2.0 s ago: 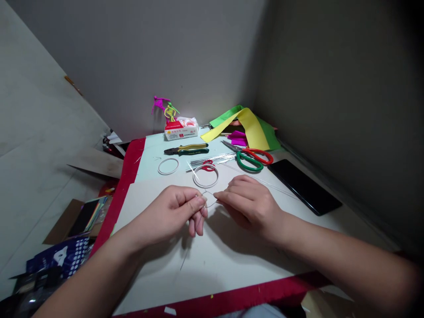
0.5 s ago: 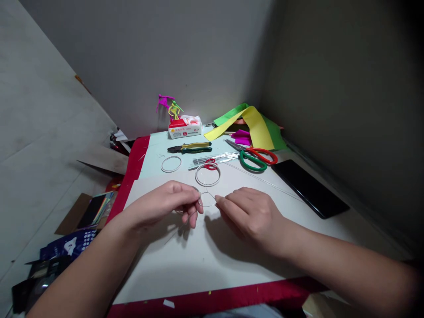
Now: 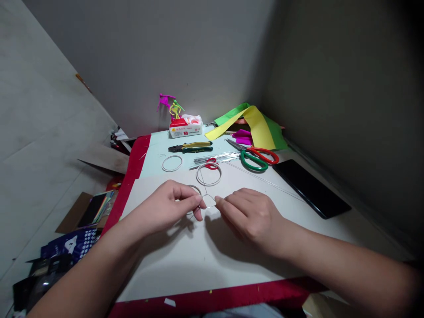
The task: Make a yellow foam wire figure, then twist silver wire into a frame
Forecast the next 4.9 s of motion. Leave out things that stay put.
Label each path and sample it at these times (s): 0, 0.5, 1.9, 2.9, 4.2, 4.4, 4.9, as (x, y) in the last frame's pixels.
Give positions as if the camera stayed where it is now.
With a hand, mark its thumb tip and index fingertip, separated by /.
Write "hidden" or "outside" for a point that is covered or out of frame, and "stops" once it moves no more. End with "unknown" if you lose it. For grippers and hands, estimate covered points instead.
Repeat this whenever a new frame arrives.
thin twisted silver wire frame: (205, 202) (205, 207) (210, 206) (206, 195) (206, 210) (206, 211) (209, 221)
left hand: (204, 199)/(203, 217) (205, 210)/(186, 227) (209, 207)/(187, 222) (204, 195)/(192, 209) (208, 207)/(209, 225) (208, 208)/(209, 226) (210, 219)/(209, 238)
right hand: (224, 206)/(220, 207) (227, 205)/(217, 207) (235, 208)/(220, 211) (229, 197)/(220, 197) (221, 212)/(216, 215) (217, 209)/(214, 217) (215, 227)/(220, 226)

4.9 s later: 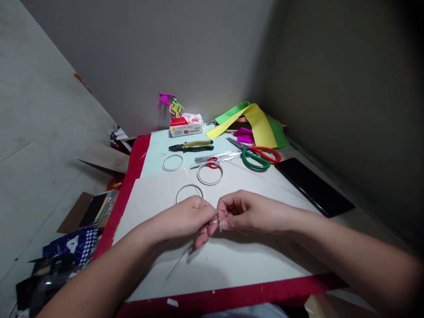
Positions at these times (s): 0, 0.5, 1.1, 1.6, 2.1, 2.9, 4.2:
thin twisted silver wire frame: (213, 220) (217, 227) (215, 225) (213, 224) (213, 224) (207, 211) (209, 212)
left hand: (214, 218)/(214, 237) (215, 229)/(210, 247) (214, 226)/(214, 246) (215, 225)/(214, 243) (213, 231)/(212, 247) (216, 200)/(211, 227) (215, 200)/(211, 226)
right hand: (219, 226)/(224, 225) (221, 231)/(226, 234) (222, 228)/(223, 228) (220, 228)/(222, 228) (222, 232)/(222, 230) (218, 214)/(224, 215) (219, 210)/(217, 219)

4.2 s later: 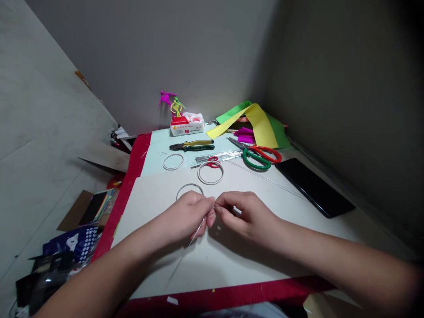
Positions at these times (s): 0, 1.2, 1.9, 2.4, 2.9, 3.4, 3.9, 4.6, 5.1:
thin twisted silver wire frame: (209, 212) (219, 214) (209, 208) (210, 211) (211, 213) (208, 209) (207, 210) (211, 213) (216, 221)
left hand: (215, 200)/(211, 226) (223, 208)/(211, 237) (215, 191)/(210, 226) (215, 198)/(206, 232) (217, 197)/(207, 230) (216, 190)/(208, 221) (216, 191)/(206, 217) (217, 205)/(214, 229) (228, 220)/(220, 254)
right hand: (219, 211)/(217, 220) (222, 220)/(224, 228) (217, 215)/(221, 220) (214, 218)/(218, 222) (216, 219)/(220, 222) (225, 213)/(224, 216) (230, 213)/(229, 219) (224, 213)/(219, 225) (231, 242)/(222, 222)

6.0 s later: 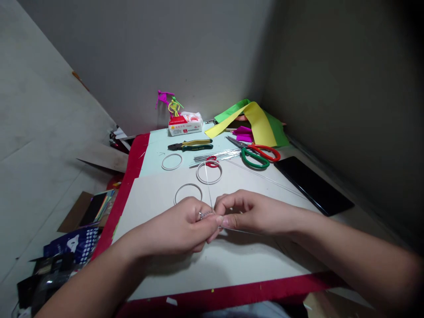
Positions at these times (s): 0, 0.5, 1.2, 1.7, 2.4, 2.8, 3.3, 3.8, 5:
thin twisted silver wire frame: (213, 218) (213, 207) (213, 203) (216, 204) (209, 194) (214, 202) (215, 204) (211, 200) (221, 217)
left hand: (224, 219)/(207, 243) (220, 204)/(206, 232) (217, 195)/(213, 217) (223, 198)/(213, 224) (207, 195)/(203, 219) (214, 202)/(216, 222) (215, 203)/(217, 227) (214, 192)/(211, 219) (226, 214)/(223, 243)
right hand: (218, 225)/(221, 228) (222, 211)/(219, 214) (225, 204)/(223, 209) (227, 206)/(225, 212) (230, 196)/(216, 198) (219, 208)/(218, 204) (219, 206)/(218, 202) (232, 206)/(218, 207) (225, 227)/(230, 232)

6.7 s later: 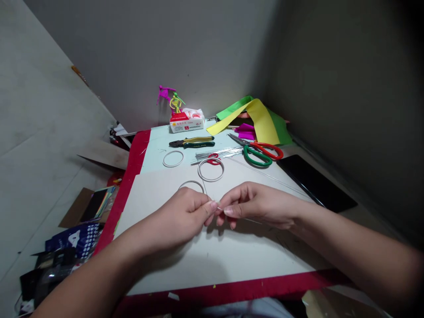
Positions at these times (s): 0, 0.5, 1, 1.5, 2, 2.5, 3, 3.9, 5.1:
thin twisted silver wire frame: (215, 207) (214, 200) (218, 198) (218, 207) (222, 204) (216, 178) (211, 184) (221, 196) (221, 194)
left hand: (218, 205)/(207, 229) (217, 196)/(208, 222) (220, 193)/(214, 221) (223, 197)/(218, 223) (228, 198)/(215, 226) (202, 177)/(206, 182) (221, 189)/(227, 203) (234, 205)/(235, 236) (227, 198)/(234, 223)
right hand: (224, 215)/(218, 217) (217, 204)/(216, 210) (221, 204)/(223, 203) (229, 207)/(227, 210) (228, 202)/(231, 211) (234, 179)/(229, 179) (234, 192)/(218, 189) (230, 194)/(234, 204) (223, 190)/(230, 199)

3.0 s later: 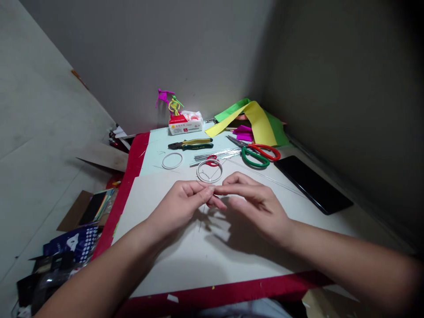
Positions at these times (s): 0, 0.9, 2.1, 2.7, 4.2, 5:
thin twisted silver wire frame: (208, 184) (217, 195) (218, 194) (220, 191) (216, 191) (219, 195)
left hand: (218, 189)/(223, 202) (230, 205)/(231, 234) (223, 198)/(230, 221) (228, 198)/(234, 212) (228, 199)/(232, 205) (215, 187)/(228, 203)
right hand: (230, 191)/(215, 189) (226, 193)/(230, 203) (220, 190)/(226, 198) (223, 187)/(230, 193) (225, 184)/(226, 181) (225, 189)/(221, 182)

